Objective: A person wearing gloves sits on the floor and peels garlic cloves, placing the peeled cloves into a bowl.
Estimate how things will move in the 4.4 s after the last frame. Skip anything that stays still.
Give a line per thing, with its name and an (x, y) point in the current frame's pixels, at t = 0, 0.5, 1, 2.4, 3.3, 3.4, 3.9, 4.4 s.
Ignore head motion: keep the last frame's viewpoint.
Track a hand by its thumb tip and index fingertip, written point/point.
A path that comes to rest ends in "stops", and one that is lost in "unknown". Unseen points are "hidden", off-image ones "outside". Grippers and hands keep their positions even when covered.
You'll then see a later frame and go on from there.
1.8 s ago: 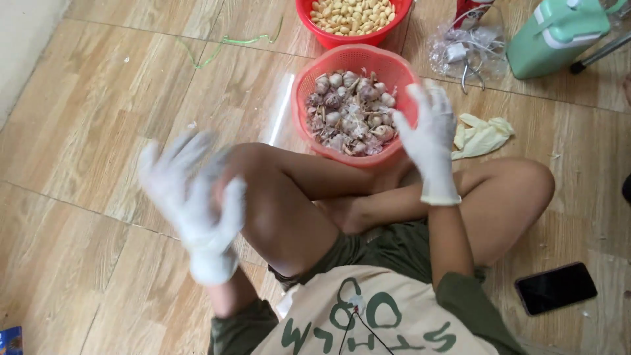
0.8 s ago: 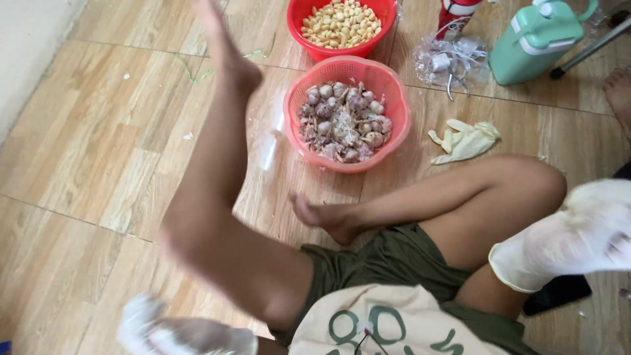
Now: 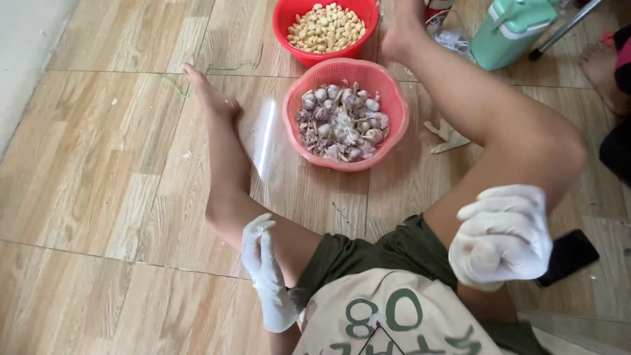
pink colander of garlic bulbs: (345, 114) (345, 114) (345, 114) (345, 114) (345, 114) (345, 114) (345, 114) (311, 120)
red bowl of peeled garlic: (325, 28) (325, 28) (325, 28) (300, 75) (292, 64) stops
left hand: (268, 241)/(275, 226) (258, 291)/(266, 278) (227, 83)/(226, 86) (313, 153)/(316, 156) (292, 139)/(278, 126) (298, 141)/(293, 131) (330, 168)/(326, 141) (281, 136)/(283, 146)
right hand: (424, 224)/(431, 234) (396, 215)/(402, 223) (381, 174)/(385, 153) (338, 126)/(340, 123) (337, 127)/(333, 113) (333, 128)/(331, 128) (372, 119)/(378, 105) (337, 129)/(336, 131)

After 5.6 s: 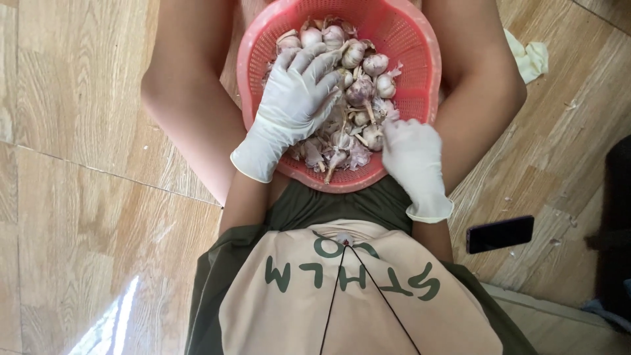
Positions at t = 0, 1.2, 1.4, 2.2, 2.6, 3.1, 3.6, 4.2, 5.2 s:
left hand: (337, 91)/(338, 72) (340, 99)/(339, 85) (338, 102)/(337, 86) (306, 80)/(303, 61) (292, 104)/(293, 51) (262, 132)/(269, 84) (214, 112)/(223, 58) (253, 109)/(253, 60) (361, 134)/(367, 97)
right hand: (391, 137)/(392, 125) (404, 111)/(402, 90) (390, 106)/(404, 112) (385, 124)/(392, 102) (391, 109)/(391, 93) (334, 115)/(324, 90) (306, 121)/(298, 110) (343, 150)/(334, 131) (353, 116)/(344, 114)

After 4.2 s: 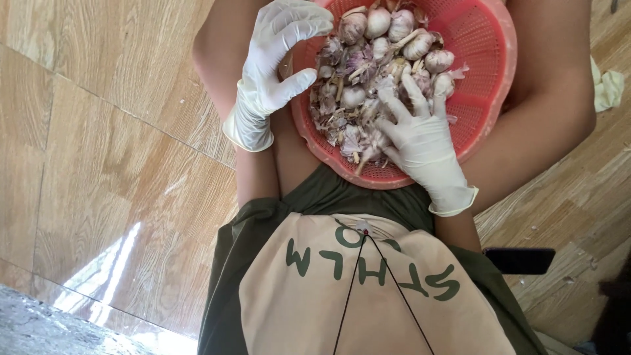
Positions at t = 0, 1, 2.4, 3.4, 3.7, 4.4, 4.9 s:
garlic bulb with stem: hidden (414, 112) (377, 83) (398, 82) (391, 76) (420, 77) (413, 80)
left hand: (320, 83)/(330, 29) (414, 130)/(430, 93) (369, 65)/(375, 80) (397, 76)/(406, 69) (391, 59)/(397, 55) (420, 91)/(419, 73) (414, 93)/(409, 68)
right hand: (386, 143)/(382, 121) (416, 111)/(402, 106) (382, 84)/(381, 116) (405, 83)/(417, 107) (392, 90)/(420, 65) (424, 69)/(414, 58) (430, 59)/(423, 58)

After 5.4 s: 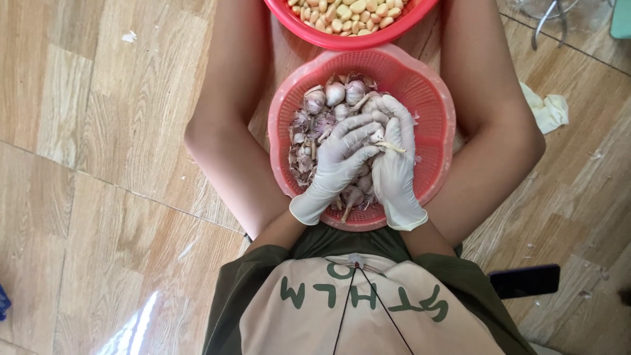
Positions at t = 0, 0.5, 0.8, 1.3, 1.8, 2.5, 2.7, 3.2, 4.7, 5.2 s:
garlic bulb with stem: (378, 137) (365, 125) (365, 131) (366, 129) (337, 119) hidden hidden hidden hidden hidden
garlic clove: hidden hidden hidden hidden hidden (402, 111) (412, 111) (417, 125) (411, 139) (403, 139)
left hand: (379, 147)/(374, 123) (371, 139)/(354, 118) (367, 140)/(358, 122) (351, 122)/(352, 110) (341, 110)/(347, 107) (392, 84)/(401, 86) (409, 102)/(422, 97) (415, 128)/(413, 111) (404, 136)/(410, 146) (397, 131)/(412, 123)
right hand: (392, 118)/(382, 95) (371, 136)/(367, 106) (362, 143)/(370, 116) (371, 130)/(370, 132) (373, 138)/(377, 106) (388, 127)/(434, 78) (413, 116)/(430, 100) (419, 131)/(422, 100) (401, 146)/(414, 122) (391, 137)/(407, 115)

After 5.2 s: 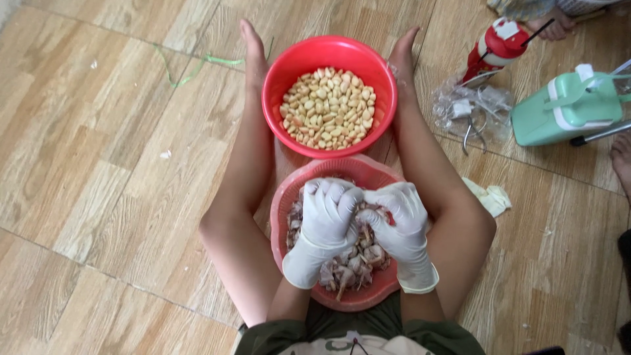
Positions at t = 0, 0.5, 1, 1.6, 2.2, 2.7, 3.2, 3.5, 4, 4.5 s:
garlic clove: (363, 206) (370, 194) (376, 197) (361, 212) (359, 213) (363, 196) stops
left hand: (358, 200)/(366, 194) (349, 201)/(362, 194) (351, 205)/(361, 194) (356, 212)/(361, 211) (339, 201)/(357, 208) (361, 202)/(362, 187) (358, 203)/(355, 193) (357, 205)/(357, 196) (360, 200)/(364, 202) (348, 195)/(356, 196)
right hand: (355, 206)/(364, 191) (368, 189)/(370, 182) (374, 194)/(376, 186) (353, 216)/(360, 205) (352, 212)/(359, 201) (366, 200)/(364, 192) (352, 199)/(361, 192) (351, 201)/(365, 193) (354, 199)/(364, 196) (358, 201)/(361, 192)

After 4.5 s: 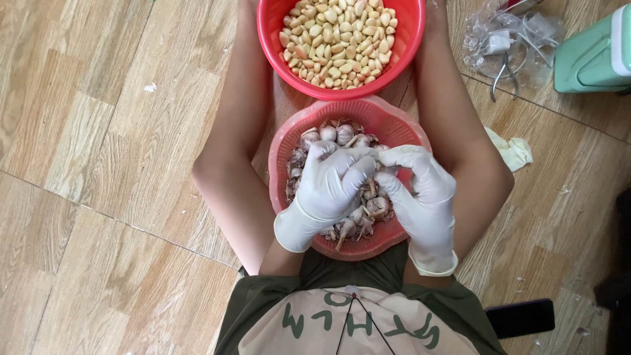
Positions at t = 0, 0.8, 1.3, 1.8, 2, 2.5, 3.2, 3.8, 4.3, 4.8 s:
garlic clove: (380, 167) (402, 175) (389, 181) (387, 188) (385, 191) (378, 194) (383, 189) (386, 188) (376, 193) (381, 187)
left hand: (366, 162)/(375, 163) (371, 163)/(377, 159) (387, 189)/(387, 180) (375, 192)/(391, 191) (375, 194)/(390, 198) (364, 202)/(379, 197) (381, 194)/(382, 192) (385, 186)/(383, 187) (378, 188)/(378, 188) (380, 183)/(383, 187)
right hand: (376, 168)/(380, 158) (402, 168)/(396, 160) (389, 182)/(388, 161) (388, 190)/(382, 180) (384, 192)/(377, 182) (382, 190)/(377, 184) (390, 188)/(383, 179) (395, 186)/(388, 176) (381, 185)/(382, 179) (387, 181)/(387, 173)

